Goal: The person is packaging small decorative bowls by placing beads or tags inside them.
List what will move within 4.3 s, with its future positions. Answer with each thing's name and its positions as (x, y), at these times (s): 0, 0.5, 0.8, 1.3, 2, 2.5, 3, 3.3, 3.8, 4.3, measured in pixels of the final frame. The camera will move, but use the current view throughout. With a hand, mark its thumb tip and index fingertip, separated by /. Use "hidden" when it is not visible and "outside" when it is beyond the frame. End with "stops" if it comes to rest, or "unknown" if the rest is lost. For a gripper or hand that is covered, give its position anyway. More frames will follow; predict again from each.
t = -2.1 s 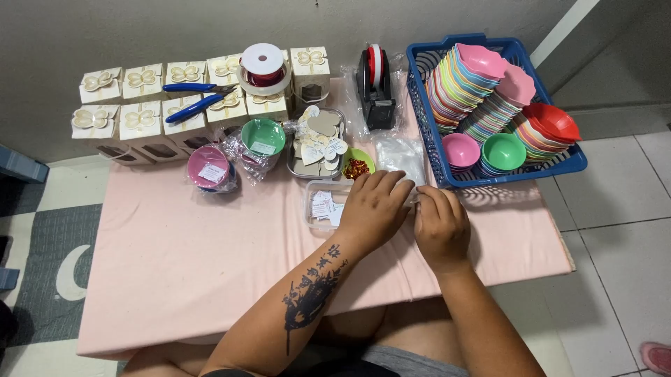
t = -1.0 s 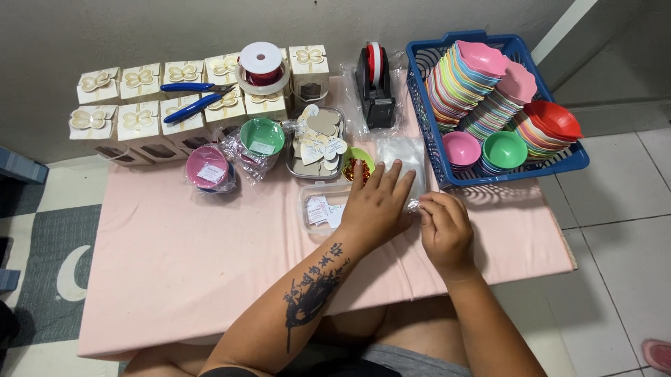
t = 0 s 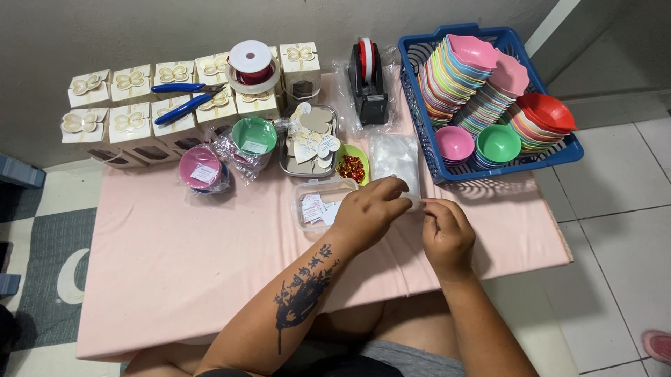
left hand: (400, 196)/(405, 204) (403, 196)/(413, 181) (405, 199)/(405, 197) (407, 199)/(405, 195) (406, 193)/(402, 194) (412, 198)/(409, 196) (413, 201)/(410, 199) (409, 199)/(403, 197) (403, 195)/(403, 192) (399, 194)/(405, 187)
right hand: (434, 202)/(424, 207) (430, 209)/(418, 210) (424, 204)/(426, 195) (427, 205)/(420, 214) (421, 201)/(415, 203) (423, 202)/(421, 190) (420, 209)/(427, 188) (414, 206)/(417, 192) (415, 204)/(417, 197) (427, 200)/(420, 196)

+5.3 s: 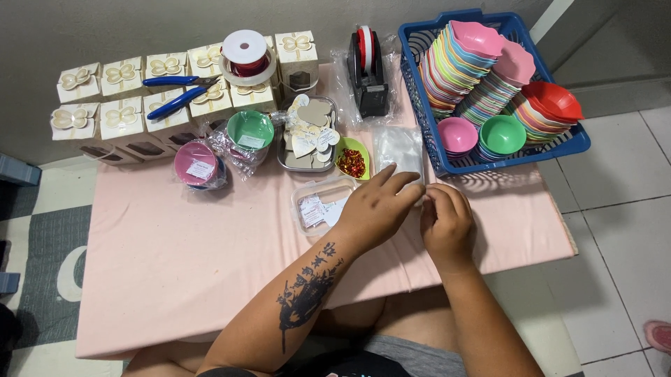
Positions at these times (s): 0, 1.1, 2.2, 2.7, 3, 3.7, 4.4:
left hand: (409, 198)/(418, 192) (404, 196)/(412, 188) (404, 184)/(398, 188) (395, 182)/(403, 184) (396, 193)/(404, 201) (393, 200)/(402, 205) (394, 202)/(403, 205)
right hand: (430, 192)/(426, 191) (434, 194)/(424, 191) (429, 201)/(413, 196) (429, 201)/(417, 196) (427, 198)/(417, 193) (418, 198)/(418, 193) (416, 198)/(419, 195)

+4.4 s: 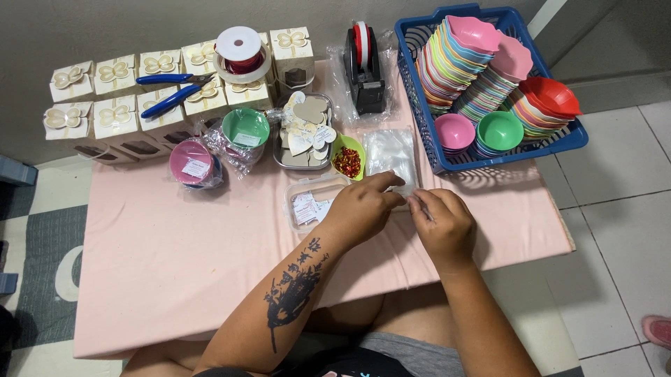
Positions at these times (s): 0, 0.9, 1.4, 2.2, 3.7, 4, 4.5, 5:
left hand: (391, 199)/(400, 203) (392, 200)/(402, 200) (401, 205)/(407, 193) (397, 194)/(400, 185) (404, 187)/(399, 188) (400, 189)/(397, 187) (402, 185)/(400, 185) (398, 201)/(403, 184)
right hand: (413, 195)/(417, 192) (417, 192)/(415, 193) (418, 189)/(421, 192) (430, 194)/(417, 189) (413, 189)/(411, 187) (416, 188)/(414, 189) (414, 189)/(414, 188) (410, 191)/(410, 190)

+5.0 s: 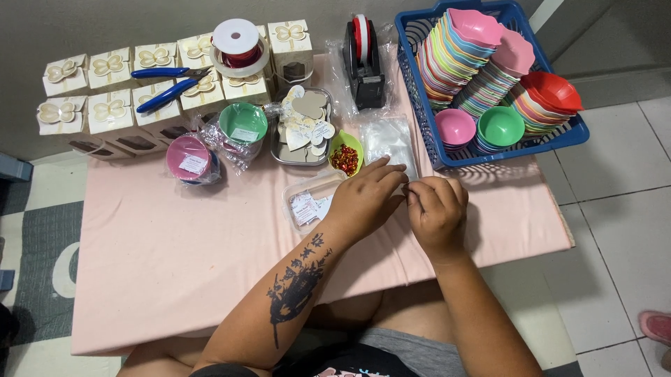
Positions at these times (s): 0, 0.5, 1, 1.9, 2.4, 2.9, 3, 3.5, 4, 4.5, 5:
clear plastic bag: hidden hidden (408, 199) (402, 218) (414, 217) (441, 170) (404, 163) (329, 154) (325, 152) (302, 168) (310, 178)
left hand: (398, 198)/(403, 180) (396, 191)/(400, 176) (395, 189)/(399, 176) (396, 185)/(396, 176) (396, 186)/(397, 177) (390, 193)/(399, 163) (386, 185)/(384, 141) (310, 146)/(312, 149) (282, 137)/(293, 128) (274, 141)/(268, 114) (297, 172)/(289, 108)
right hand: (409, 188)/(409, 186) (408, 196)/(409, 197) (407, 197)/(414, 192) (408, 222)/(422, 236) (425, 229)/(431, 231) (445, 170)/(454, 168) (428, 162)/(444, 142) (355, 135)/(370, 124) (358, 139)/(391, 96) (313, 192)/(310, 163) (311, 222)/(330, 143)

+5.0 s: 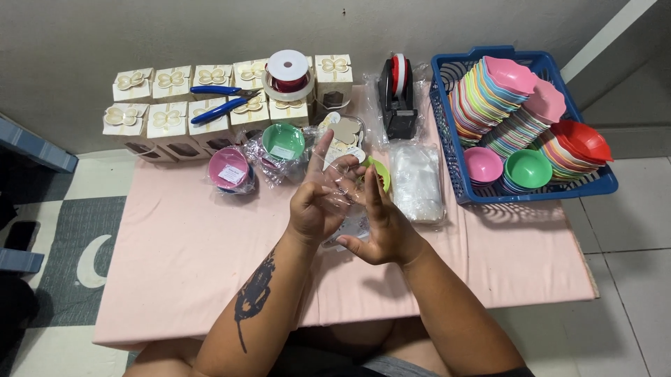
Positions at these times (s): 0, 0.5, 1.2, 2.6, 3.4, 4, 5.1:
small round pink bowl: (482, 164) (482, 164) (475, 159) (356, 192) (343, 180) stops
left hand: (330, 192)/(329, 132) (330, 187)/(336, 139) (330, 186)/(342, 142) (303, 159)/(321, 139) (322, 168)/(325, 140) (317, 173)/(331, 138) (341, 178)/(324, 133)
right hand: (337, 241)/(366, 168) (465, 161)/(463, 154) (483, 172)/(477, 160) (362, 208)/(359, 210) (359, 194)/(359, 189) (358, 198)/(355, 195) (358, 196)/(360, 188)

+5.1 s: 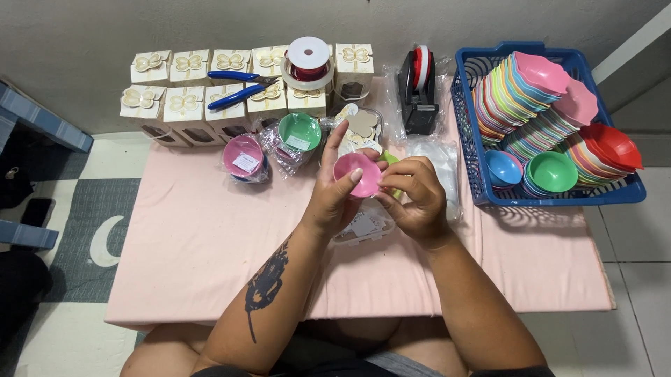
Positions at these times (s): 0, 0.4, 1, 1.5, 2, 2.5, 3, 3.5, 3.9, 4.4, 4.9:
clear plastic bag: (361, 183) (358, 175) (360, 172) (370, 172) (348, 170) (342, 172) (351, 179) (348, 177) (344, 172) (345, 171) (353, 180)
small round pink bowl: (356, 175) (351, 168) (352, 166) (372, 164) (329, 175) (322, 174) (332, 181) (329, 179) (325, 176) (327, 177) (335, 184)
small white printed paper tag: hidden hidden hidden hidden hidden hidden hidden hidden (379, 187) (397, 160) (389, 166)
left hand: (359, 172)/(341, 124) (362, 177)/(331, 124) (371, 183)/(318, 118) (350, 168)/(356, 135) (310, 162)/(329, 146) (297, 163)/(323, 144) (315, 170)/(339, 153) (309, 170)/(333, 151) (302, 166)/(330, 147) (304, 166)/(330, 146) (315, 171)/(342, 156)
right hand: (375, 192)/(378, 183) (381, 176)/(395, 169) (388, 177)/(386, 160) (399, 169)/(404, 168) (387, 171)/(394, 159) (362, 219)/(366, 211) (367, 229)/(370, 219) (363, 213)/(368, 208) (372, 191)/(377, 190) (409, 166)/(418, 157) (403, 167)/(405, 163)

